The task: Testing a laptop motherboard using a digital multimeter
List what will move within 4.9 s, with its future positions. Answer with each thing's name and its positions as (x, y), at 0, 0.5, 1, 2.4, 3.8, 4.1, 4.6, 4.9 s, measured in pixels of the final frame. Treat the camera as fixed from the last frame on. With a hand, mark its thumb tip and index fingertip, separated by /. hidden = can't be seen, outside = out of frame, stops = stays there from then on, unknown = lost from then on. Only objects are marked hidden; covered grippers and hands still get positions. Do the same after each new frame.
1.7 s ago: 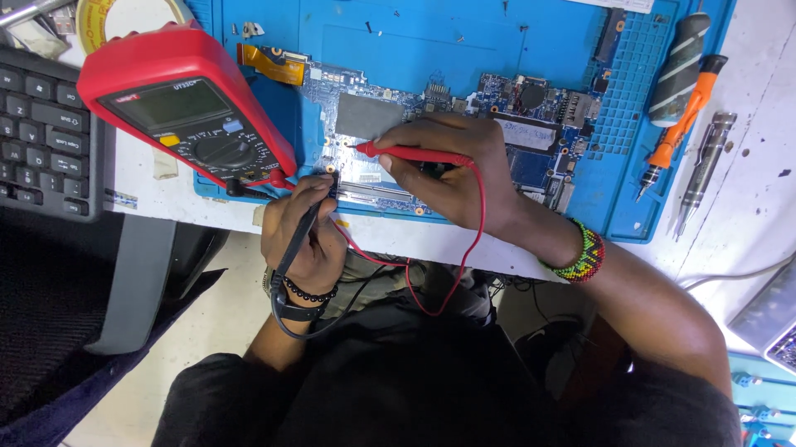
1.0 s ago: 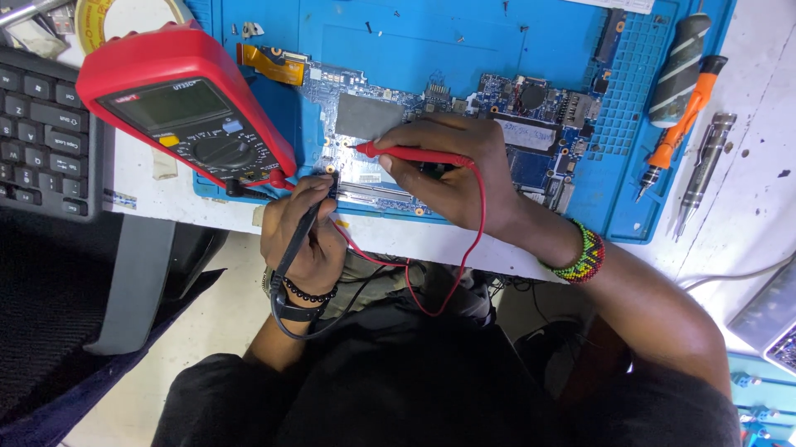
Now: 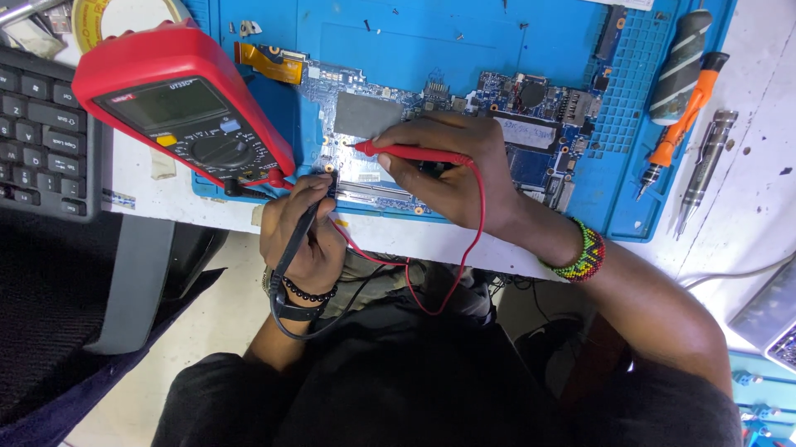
red multimeter probe: (414, 153) (415, 153) (416, 153) (414, 153) (413, 152) (414, 152) (414, 150) (511, 133)
right hand: (390, 157)/(377, 147) (387, 156)/(377, 146) (386, 155)/(376, 145) (387, 156)/(373, 145) (385, 155)/(373, 142) (387, 153)/(373, 141) (386, 152)/(375, 139) (481, 131)/(470, 120)

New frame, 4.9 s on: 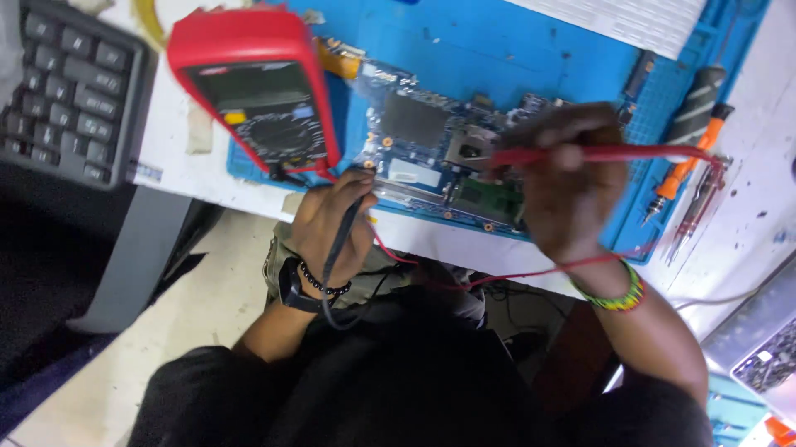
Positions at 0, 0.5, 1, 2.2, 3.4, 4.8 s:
red multimeter probe: (587, 154) (580, 201) (569, 204) (563, 206) (607, 196) (601, 200)
left hand: (375, 193)/(373, 184) (373, 193)/(370, 184) (367, 194)/(364, 184) (362, 198)/(361, 188) (360, 196)/(356, 183) (361, 194)/(355, 183)
right hand: (560, 148)/(547, 138) (535, 185)/(543, 181) (513, 182)/(533, 187) (512, 184)/(530, 189) (550, 173)/(566, 181) (545, 175)/(563, 181)

